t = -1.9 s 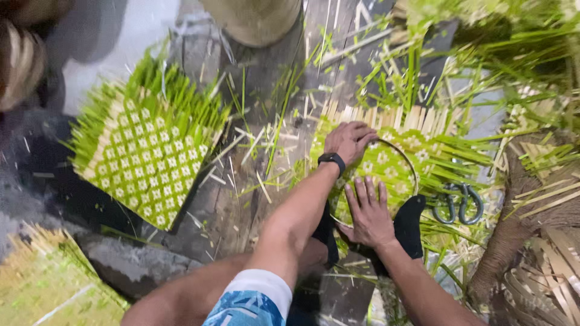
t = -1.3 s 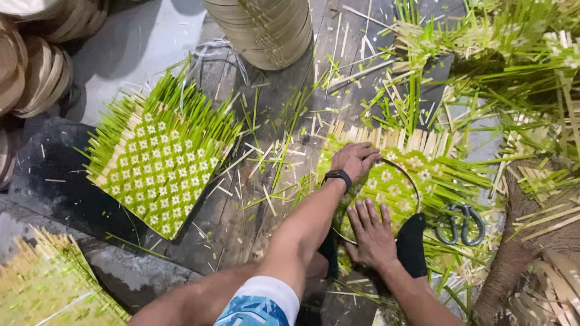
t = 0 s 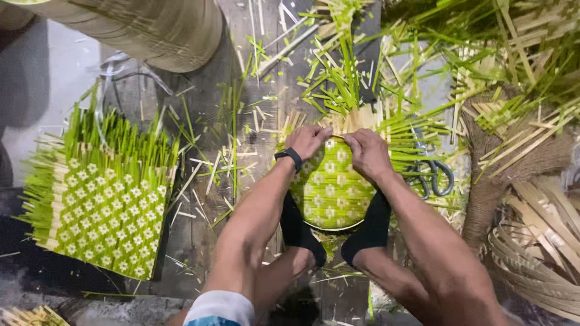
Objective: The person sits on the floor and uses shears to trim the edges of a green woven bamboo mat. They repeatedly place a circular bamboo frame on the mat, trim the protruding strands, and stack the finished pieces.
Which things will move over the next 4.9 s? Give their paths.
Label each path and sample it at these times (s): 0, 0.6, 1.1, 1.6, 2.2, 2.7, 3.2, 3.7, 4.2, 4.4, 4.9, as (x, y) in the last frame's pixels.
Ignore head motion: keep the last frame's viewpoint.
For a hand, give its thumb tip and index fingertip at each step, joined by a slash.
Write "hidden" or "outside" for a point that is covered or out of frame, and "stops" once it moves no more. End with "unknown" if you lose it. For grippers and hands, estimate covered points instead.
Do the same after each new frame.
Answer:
green woven bamboo mat: (333, 184) (327, 186) (328, 187) (333, 192) (327, 193) (328, 195) (320, 174) (320, 174) (355, 155) (341, 169) (333, 183)
circular bamboo frame: (333, 183) (329, 185) (330, 187) (334, 190) (332, 191) (332, 192) (321, 177) (321, 177) (339, 167) (332, 168) (323, 174)
round wooden mold block: hidden hidden hidden hidden hidden hidden hidden hidden (342, 170) (334, 170) (325, 176)
metal shears: (427, 165) (427, 165) (427, 165) (427, 165) (427, 165) (427, 165) (427, 165) (427, 165) (427, 165) (427, 165) (416, 170)
left hand: (331, 131)/(323, 139) (332, 133)/(322, 140) (328, 134)/(318, 145) (317, 129)/(310, 120) (285, 147)/(287, 159) (282, 158)/(288, 172) (254, 153)/(256, 159) (270, 175)/(268, 173) (266, 164)/(277, 161) (285, 161)/(289, 161) (344, 184)/(304, 154)
right hand: (349, 141)/(347, 139) (359, 151)/(368, 154) (360, 143)/(362, 150) (323, 136)/(328, 138) (294, 146)/(312, 153) (291, 150)/(312, 147) (357, 118)/(365, 110) (407, 220)/(410, 212) (407, 180)/(402, 177) (392, 194)/(396, 189) (413, 195)/(420, 183)

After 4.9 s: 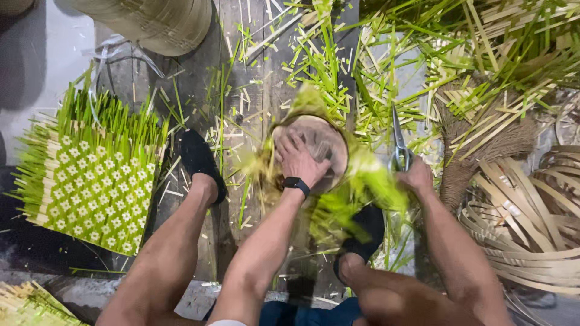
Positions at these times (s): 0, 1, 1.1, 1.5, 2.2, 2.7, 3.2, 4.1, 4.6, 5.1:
green woven bamboo mat: (319, 161) (314, 169) (313, 168) (311, 171) (303, 176) (298, 168) (299, 166) (311, 162) stops
circular bamboo frame: (310, 153) (310, 158) (310, 158) (311, 163) (310, 171) stops
round wooden mold block: (310, 152) (312, 158) (311, 158) (312, 162) (312, 171) stops
metal shears: (400, 148) (368, 167) (372, 165) (379, 150) (369, 137) (368, 136) (368, 140) (355, 140) (356, 140) (366, 141)
left hand: (329, 160)/(289, 131) (336, 177)/(313, 131) (335, 178)/(313, 132) (331, 187)/(320, 137) (316, 199)/(335, 155) (343, 204)/(327, 154) (337, 179)/(311, 142) (324, 196)/(332, 164) (335, 170)/(290, 148) (339, 181)/(325, 146)
right hand: (397, 174)/(405, 162) (370, 178)/(382, 176) (371, 173)/(385, 169) (385, 155)/(398, 149) (388, 144)/(392, 140) (385, 143)/(391, 140) (386, 142)/(390, 143) (397, 146)/(401, 146) (387, 146)/(393, 142) (388, 148)/(384, 152)

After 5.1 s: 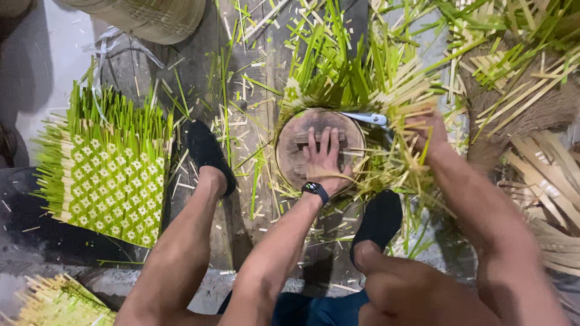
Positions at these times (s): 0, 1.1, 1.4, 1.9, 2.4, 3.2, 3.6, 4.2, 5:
circular bamboo frame: (320, 152) (321, 150) (322, 147) (321, 149) (321, 154) (322, 154) (333, 156) stops
round wooden mold block: (320, 152) (321, 150) (322, 147) (321, 149) (321, 154) (322, 154) (333, 156) stops
metal shears: (379, 120) (367, 115) (388, 113) (370, 110) (372, 116) (535, 8) (406, 145) (442, 142) (494, 51)
left hand: (349, 165)/(333, 128) (338, 178)/(346, 136) (344, 152)/(308, 124) (347, 165)/(321, 125) (336, 184)/(335, 139) (330, 141)/(295, 128) (345, 182)/(338, 131) (352, 168)/(317, 129) (326, 129)/(302, 106)
right hand: (403, 127)/(400, 131) (388, 104)/(394, 101) (398, 111)/(396, 116) (398, 118)/(408, 104) (387, 126)/(400, 111) (482, 55)/(493, 41) (407, 159)/(426, 143) (431, 155)/(445, 160) (497, 60)/(512, 63)

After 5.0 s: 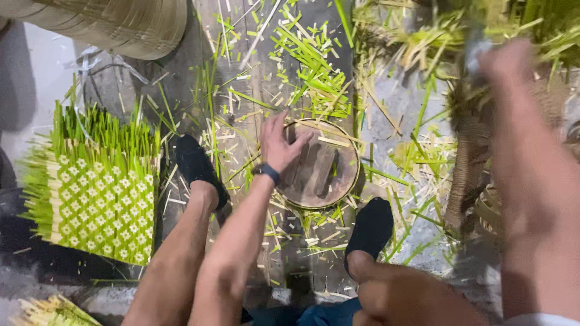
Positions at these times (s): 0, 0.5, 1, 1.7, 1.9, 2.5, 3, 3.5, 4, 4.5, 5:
green woven bamboo mat: hidden hidden hidden hidden hidden hidden (329, 133) (269, 132) (311, 159) (316, 160) (307, 156)
circular bamboo frame: (315, 164) (323, 170) (322, 174) (319, 169) (321, 162) (312, 140) (331, 133) (269, 132) (311, 159) (316, 160) (307, 156)
round wooden mold block: (315, 164) (325, 170) (325, 178) (318, 173) (319, 168) (311, 145) (343, 151) (341, 166) (309, 159) (269, 150) (269, 150)
metal shears: (475, 50) (398, 130) stops
left hand: (310, 137)/(285, 114) (338, 138)/(324, 118) (326, 134)/(310, 108) (281, 167)/(275, 172) (283, 176)/(284, 184) (300, 176)/(298, 182) (310, 172)/(293, 155) (214, 144)/(232, 139) (254, 152)/(259, 180) (262, 156)/(270, 180) (254, 159)/(264, 180)
right hand: (479, 58)/(494, 60) (355, 153)/(363, 155) (357, 157)/(364, 153) (357, 184)/(362, 186) (359, 183)/(362, 185) (352, 156)/(359, 155) (344, 141)/(334, 140) (364, 166)/(348, 163) (360, 135)/(368, 128) (385, 124)/(383, 127) (395, 159)/(408, 145)

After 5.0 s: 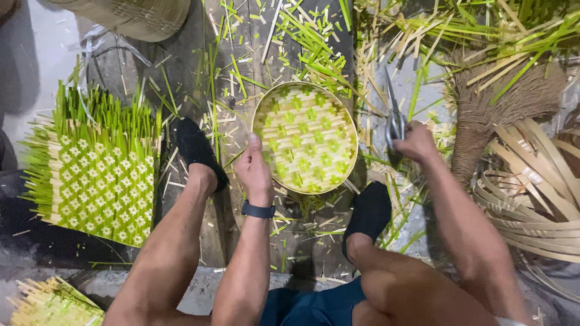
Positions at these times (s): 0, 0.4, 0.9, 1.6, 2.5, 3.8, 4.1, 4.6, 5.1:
green woven bamboo mat: (304, 138) (304, 137) (297, 131) (303, 117) outside outside outside hidden hidden
circular bamboo frame: (304, 138) (304, 137) (297, 131) (303, 117) outside outside outside hidden hidden
metal shears: (395, 118) (375, 135) (396, 125) (408, 109) stops
green woven bamboo mat: (102, 182) (102, 182) (102, 182) (102, 182) (102, 182) (102, 182) (102, 182) (78, 187) outside
left hand: (252, 138)/(261, 161) (256, 138)/(264, 158) (246, 145)/(259, 152) (278, 169)/(292, 156) outside outside outside (165, 196)/(123, 188) (76, 196)/(74, 192)
right hand: (391, 148)/(405, 135) (377, 154)/(393, 139) (387, 142)/(402, 142) (347, 189)/(348, 183) (349, 182)/(347, 174) (347, 180)/(347, 175) (347, 182)/(347, 178) (350, 186)/(350, 181) (354, 188)/(355, 182)

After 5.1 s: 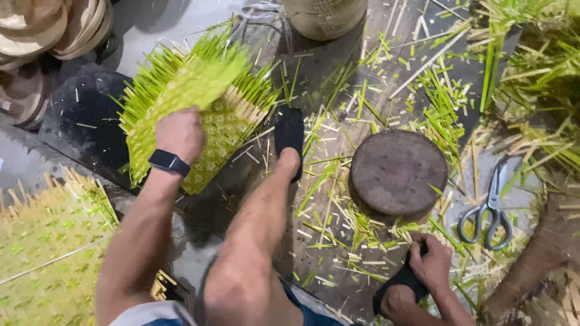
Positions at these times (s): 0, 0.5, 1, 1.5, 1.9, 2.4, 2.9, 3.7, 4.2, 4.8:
green woven bamboo mat: (181, 104) (399, 167) (407, 166) (421, 164) (426, 169) stops
bunch of bamboo hoops: (562, 303) (562, 303) (562, 303) (562, 303) (562, 303) outside outside outside outside outside
left hand: (199, 127)/(200, 123) (376, 223)/(397, 209) (344, 155)/(341, 150) (340, 147)/(331, 143) (335, 131)/(314, 118) (329, 129)/(310, 118) (331, 130)/(318, 119) (331, 133)/(322, 124) (326, 133)/(317, 124) (325, 131)/(317, 122)
right hand: (414, 242)/(417, 238) (466, 200)/(455, 196) (452, 199)/(449, 192) outside outside outside outside outside outside outside

